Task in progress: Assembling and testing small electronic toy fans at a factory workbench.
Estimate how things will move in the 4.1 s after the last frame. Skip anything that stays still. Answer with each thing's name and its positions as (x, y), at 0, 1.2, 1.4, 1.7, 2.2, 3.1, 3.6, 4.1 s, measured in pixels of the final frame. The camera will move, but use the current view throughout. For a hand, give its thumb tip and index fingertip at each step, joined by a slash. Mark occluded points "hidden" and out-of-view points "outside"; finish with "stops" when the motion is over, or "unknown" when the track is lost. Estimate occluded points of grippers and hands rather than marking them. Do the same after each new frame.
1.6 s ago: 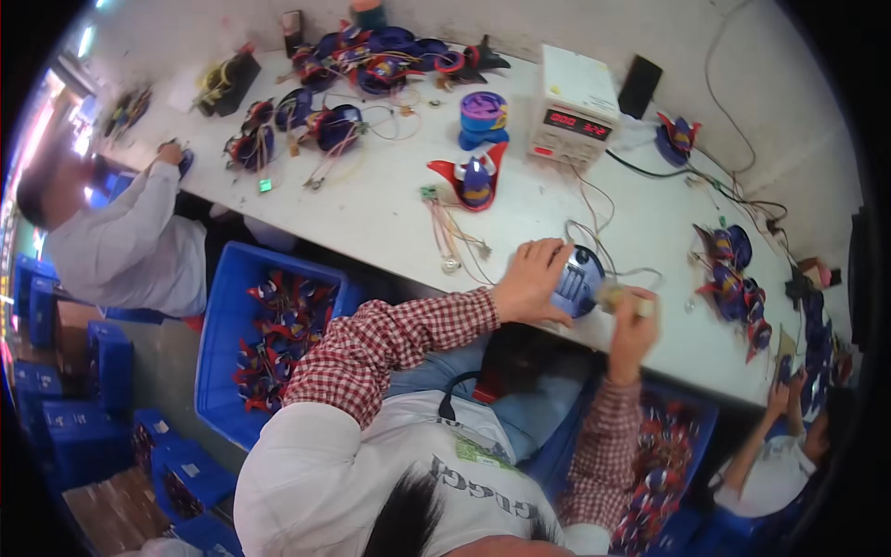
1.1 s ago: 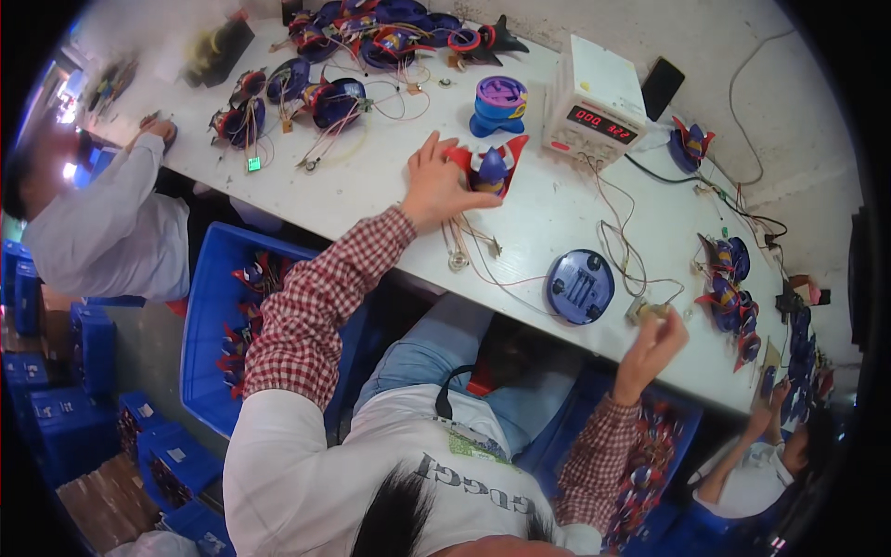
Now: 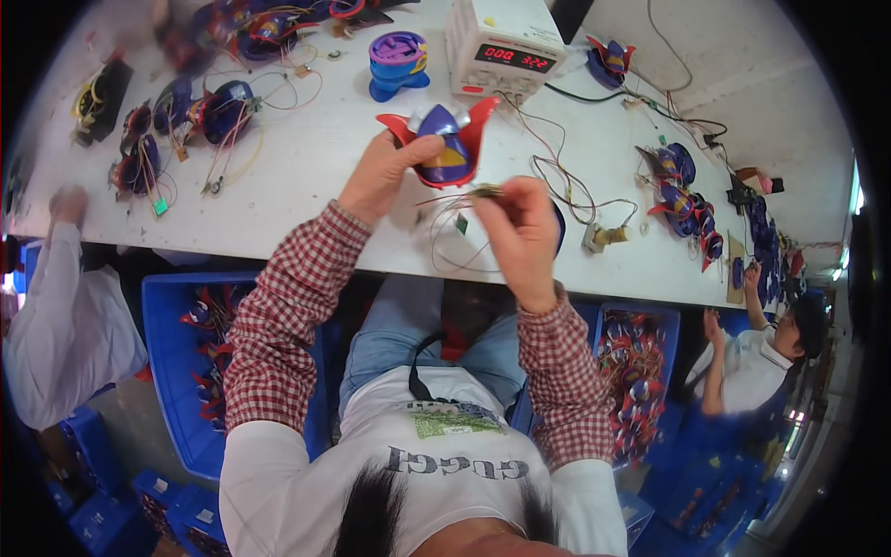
purple horned toy head with red collar: (443, 143) (203, 158) (168, 196) (170, 149) (142, 153) stops
round purple toy base: (558, 227) (242, 172) (200, 203) (194, 171) (201, 146) stops
purple horned toy head with red collar: hidden hidden hidden (681, 204) (681, 204) (690, 205) (768, 218) (729, 149)
round purple toy base: hidden hidden hidden hidden (691, 225) (678, 248) (725, 279) (690, 323)
wire harness with small circuit boards: hidden hidden hidden hidden hidden hidden (697, 221) (730, 188)
wire harness with small circuit boards: (461, 213) (218, 247) (193, 258) hidden hidden hidden hidden hidden
left hand: (439, 144)/(441, 138) (202, 167)/(200, 145) (169, 199)/(165, 189) (175, 171)/(165, 157) (210, 153)/(204, 143) (683, 227)/(693, 199) (762, 240)/(778, 196) (784, 156)/(741, 101)
right hand: (477, 208)/(497, 193) (433, 212)/(430, 202) (425, 227)/(422, 218) (422, 245)/(427, 236) (680, 252)/(675, 249) (692, 256)/(686, 261) (725, 305)/(719, 302) (699, 346)/(708, 328)

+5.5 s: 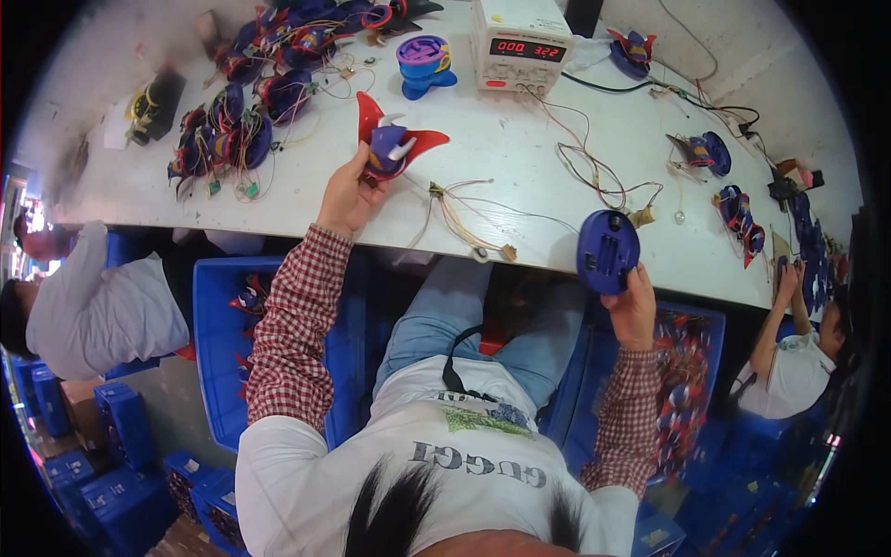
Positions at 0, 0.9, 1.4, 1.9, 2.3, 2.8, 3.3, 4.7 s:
wired battery test plug with beige handle: (639, 219) (639, 219) (585, 214) (572, 225) stops
purple horned toy head with red collar: (390, 145) (420, 140) stops
round purple toy base: (608, 252) (559, 217) (558, 226) (562, 219) stops
wire harness with small circuit boards: (459, 220) (449, 202) (449, 202) (449, 202) (453, 214) (455, 204) (454, 205) (470, 214)
left hand: (365, 151)/(385, 151) (456, 193)/(449, 176) (543, 192)/(533, 185) (545, 192)/(539, 185) (519, 258)/(509, 242) (498, 257)/(495, 248) (474, 253)/(472, 235) (445, 196)/(448, 188)
right hand: (631, 268)/(626, 258) (638, 232)/(654, 222) (585, 221)/(593, 207) (566, 230)/(573, 217) (584, 223)/(592, 209) (515, 253)/(509, 239) (507, 242)/(504, 238) (492, 250)/(497, 233)

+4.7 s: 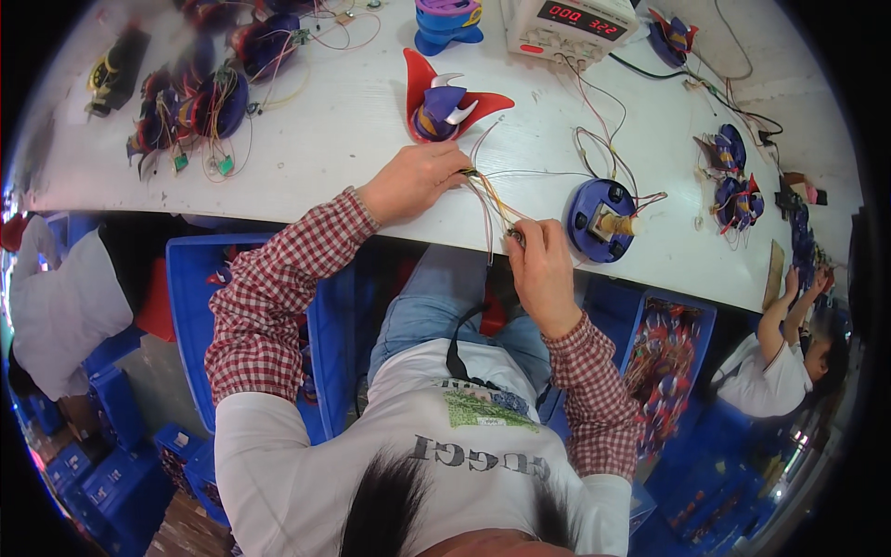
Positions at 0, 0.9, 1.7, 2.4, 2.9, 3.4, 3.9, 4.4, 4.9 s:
wire harness with small circuit boards: (490, 198) (499, 192) (487, 170) (480, 172) (488, 171) (486, 166) (489, 186) (500, 197) (499, 197)
left hand: (464, 177)/(468, 167) (471, 173)/(474, 164) (466, 180)/(477, 159) (467, 319)/(469, 308) (478, 321)/(479, 314) (485, 310)/(485, 304) (498, 307)/(501, 299) (509, 281)/(514, 265) (532, 278)/(531, 250)
right hand: (513, 243)/(521, 225) (518, 239)/(528, 228) (481, 176)/(487, 156) (477, 175)/(483, 172) (482, 170)/(491, 164) (482, 166)/(493, 160) (511, 170)/(514, 157) (564, 241)/(560, 228) (566, 241)/(568, 231)

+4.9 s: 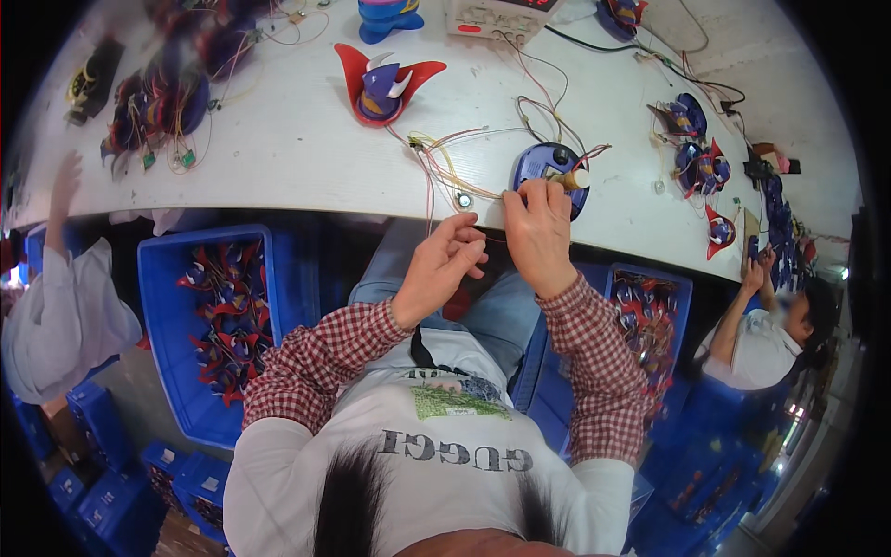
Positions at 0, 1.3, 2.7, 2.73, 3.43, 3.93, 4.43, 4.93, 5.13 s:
wire harness with small circuit boards: (443, 168) (437, 174) (440, 144) (438, 143) (448, 161) (449, 159) (448, 160) (429, 156) (425, 160)
left hand: (480, 243)/(480, 219) (468, 231)/(470, 234) (407, 171)/(405, 149) (403, 162)/(401, 140) (414, 155)/(415, 144) (418, 152)/(417, 145) (419, 152)/(418, 145) (396, 150)/(398, 132) (389, 152)/(393, 133)
right hand: (514, 207)/(515, 196) (477, 238)/(480, 227) (479, 164)/(481, 149) (478, 164)/(481, 150) (467, 190)/(474, 178) (472, 188)/(479, 178) (471, 188)/(478, 176) (480, 179)/(480, 162) (498, 181)/(496, 164)

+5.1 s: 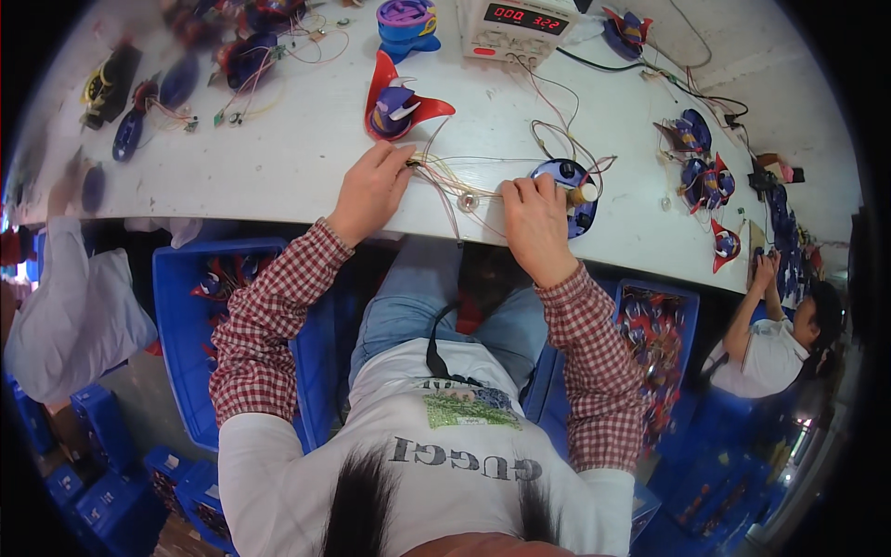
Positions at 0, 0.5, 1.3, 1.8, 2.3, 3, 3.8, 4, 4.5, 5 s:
wired battery test plug with beige handle: (581, 196) (571, 194) (659, 202) (633, 196) (636, 202) (607, 192) (580, 188) stops
round purple toy base: (567, 196) (556, 196) (625, 204) (594, 193) (600, 194) (571, 185) (564, 188) stops
wire harness with small circuit boards: (443, 180) (434, 168) (414, 164) (429, 178) (417, 173) (412, 170) (412, 171) (412, 173) (402, 171) (399, 171)
left hand: (408, 172)/(413, 153) (473, 214)/(481, 189) (473, 203)/(471, 182) (559, 234)/(562, 202) (545, 207)/(547, 213) (528, 185)/(531, 190) (452, 162)/(455, 155) (391, 190)/(395, 177) (432, 217)/(435, 191) (448, 205)/(450, 186)
right hand: (511, 200)/(510, 184) (570, 201)/(589, 184) (655, 205)/(645, 188) (642, 189)/(630, 182) (649, 197)/(638, 184) (622, 184)/(613, 176) (576, 195)/(586, 174) (543, 223)/(556, 198) (475, 190)/(471, 173) (476, 190)/(472, 174)

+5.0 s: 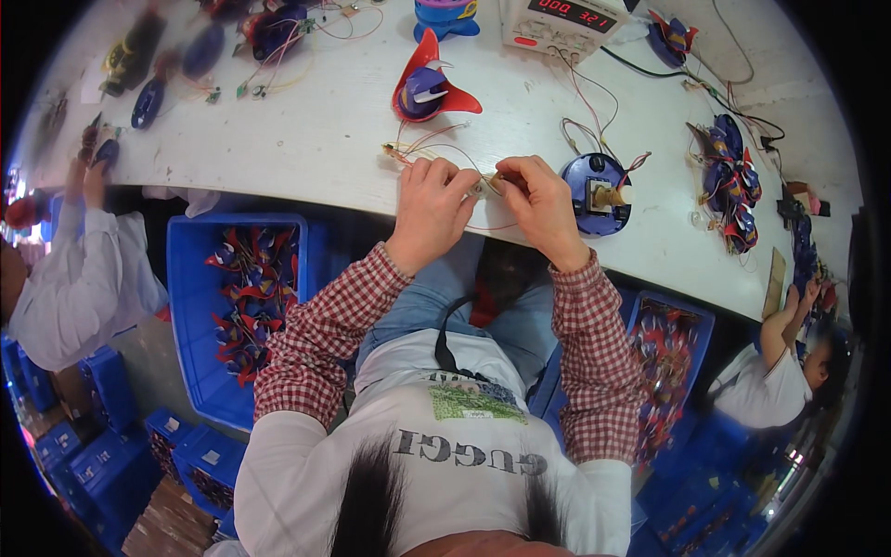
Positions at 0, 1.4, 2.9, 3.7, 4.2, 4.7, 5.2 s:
wire harness with small circuit boards: (425, 156) (421, 168) (482, 156) (459, 153) (466, 155) stops
left hand: (473, 196)/(477, 177) (456, 222)/(462, 190) (457, 167)/(457, 155) (444, 161)/(453, 152) (468, 298)/(473, 290) (479, 303)/(483, 298) (413, 96)/(386, 63)
right hand: (503, 184)/(501, 166) (471, 212)/(476, 199) (506, 170)/(500, 162) (451, 165)/(458, 149) (457, 160)/(465, 157) (455, 156)/(466, 155) (464, 153)/(473, 153)

